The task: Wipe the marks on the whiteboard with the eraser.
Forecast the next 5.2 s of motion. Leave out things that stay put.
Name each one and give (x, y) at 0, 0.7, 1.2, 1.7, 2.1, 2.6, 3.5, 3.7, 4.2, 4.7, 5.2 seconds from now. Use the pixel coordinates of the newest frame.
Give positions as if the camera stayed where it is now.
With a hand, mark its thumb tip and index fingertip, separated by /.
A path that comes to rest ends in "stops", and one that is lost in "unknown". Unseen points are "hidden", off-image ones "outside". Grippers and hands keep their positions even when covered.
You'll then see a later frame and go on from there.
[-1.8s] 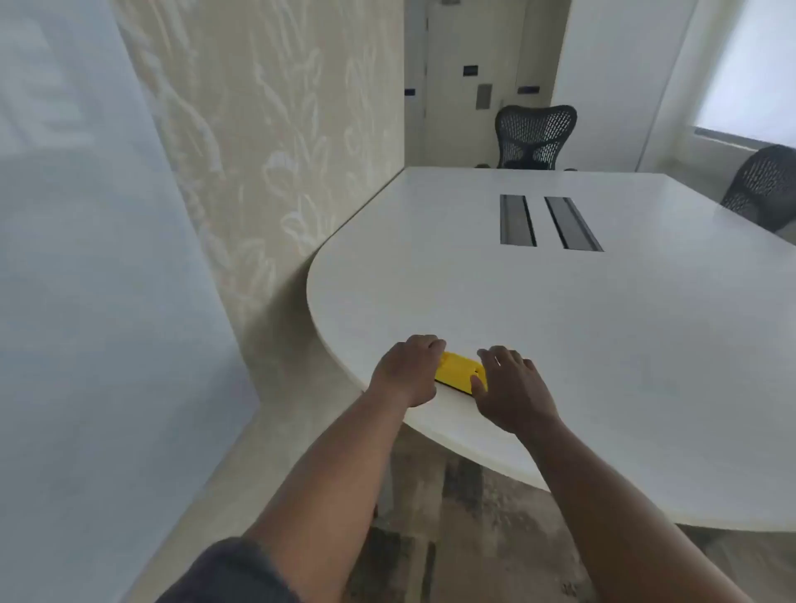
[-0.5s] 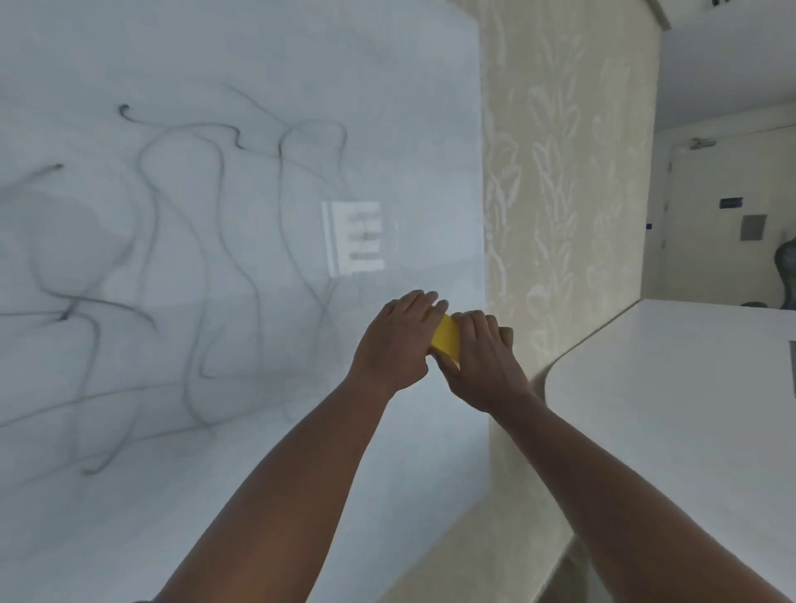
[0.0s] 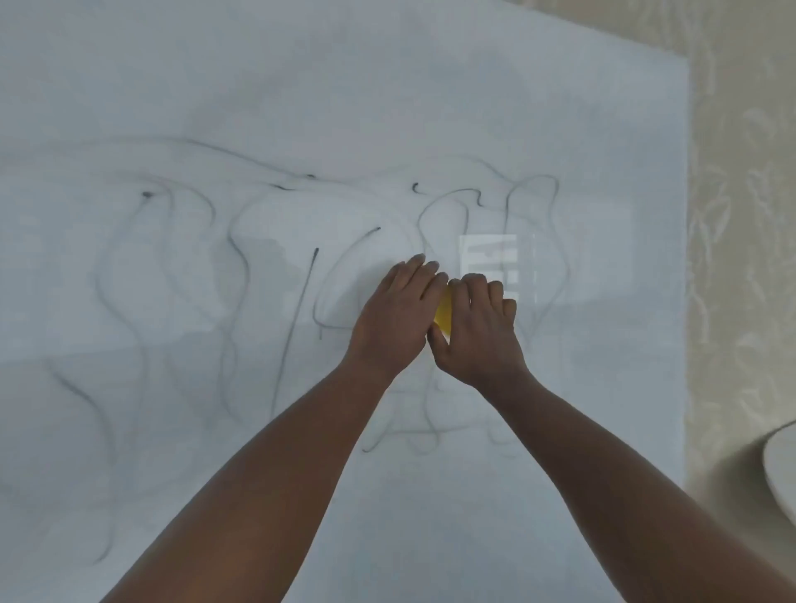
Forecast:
yellow whiteboard eraser: (444, 311) (288, 201) (112, 161) outside outside (291, 489) (315, 426) (229, 412) (181, 338) (267, 297) outside
left hand: (412, 308)/(432, 282) (142, 284)/(135, 223) outside outside outside outside outside outside outside outside outside
right hand: (432, 323)/(458, 299) (275, 223)/(312, 186) (92, 181)/(137, 131) outside outside (264, 493)/(319, 467) (291, 417)/(346, 406) (198, 416)/(260, 392) (145, 342)/(210, 310) (237, 296)/(291, 284) outside

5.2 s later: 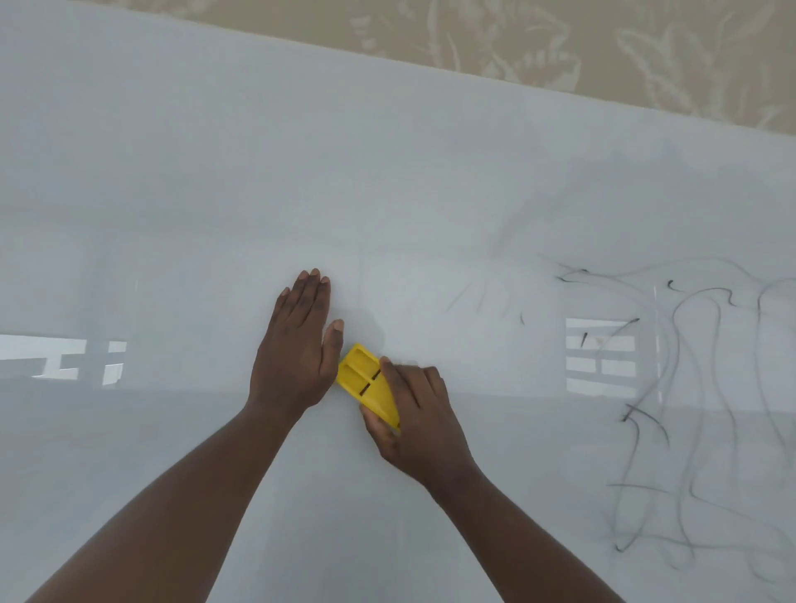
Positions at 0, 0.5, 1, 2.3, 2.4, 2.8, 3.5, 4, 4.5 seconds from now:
yellow whiteboard eraser: (379, 394) (547, 274) (767, 306) (662, 306) (689, 278) outside outside outside (567, 601)
left hand: (331, 320)/(320, 280) (420, 311)/(400, 263) (468, 309)/(445, 264) (611, 314)/(596, 269) (615, 307)/(595, 263) (614, 308)/(594, 267) (612, 346)/(598, 299) (571, 379)/(561, 329) (516, 417)/(505, 364)
right hand: (369, 398)/(389, 358) (534, 276)/(566, 259) (754, 299)/(769, 312) (657, 313)/(680, 286) (680, 284)/(708, 264) outside outside (776, 599)/outside outside/(576, 573)

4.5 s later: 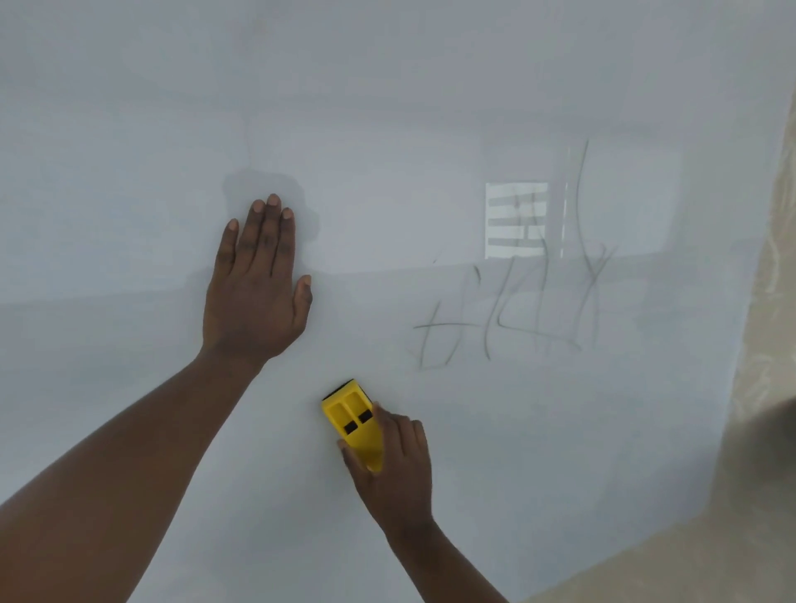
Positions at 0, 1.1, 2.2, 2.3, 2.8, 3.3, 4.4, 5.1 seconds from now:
yellow whiteboard eraser: (361, 433) (441, 274) (598, 99) (603, 108) (618, 305) (550, 333) (520, 215) (434, 241)
left hand: (299, 271)/(277, 209) (341, 227)/(316, 166) (444, 162)/(426, 103) (443, 162)/(426, 104) (443, 171)/(427, 112) (440, 181)/(427, 122) (440, 180)/(420, 121) (420, 261)/(404, 218)
right hand: (343, 440)/(374, 409) (426, 276)/(463, 252) (607, 134)/(600, 76) (609, 142)/(603, 87) (613, 331)/(617, 290) (531, 336)/(561, 316) (506, 217)/(539, 196) (439, 255)/(429, 210)

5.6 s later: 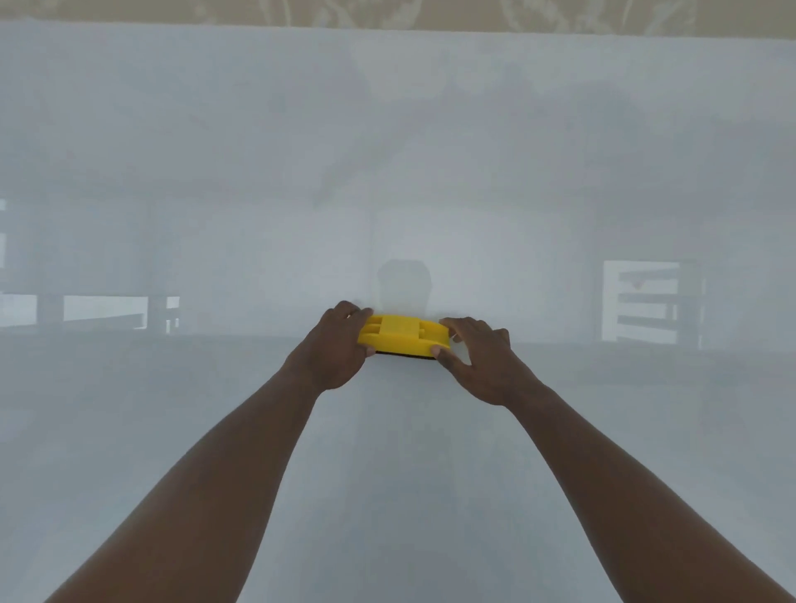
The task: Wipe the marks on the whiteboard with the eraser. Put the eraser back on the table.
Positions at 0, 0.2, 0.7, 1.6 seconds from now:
yellow whiteboard eraser: (404, 336) (416, 346) (664, 459) hidden
left hand: (370, 345)/(366, 307) (381, 357)/(376, 318) (611, 463)/(601, 413) outside
right hand: (436, 347)/(439, 322) (447, 358)/(456, 333) (720, 496)/(724, 454) unknown

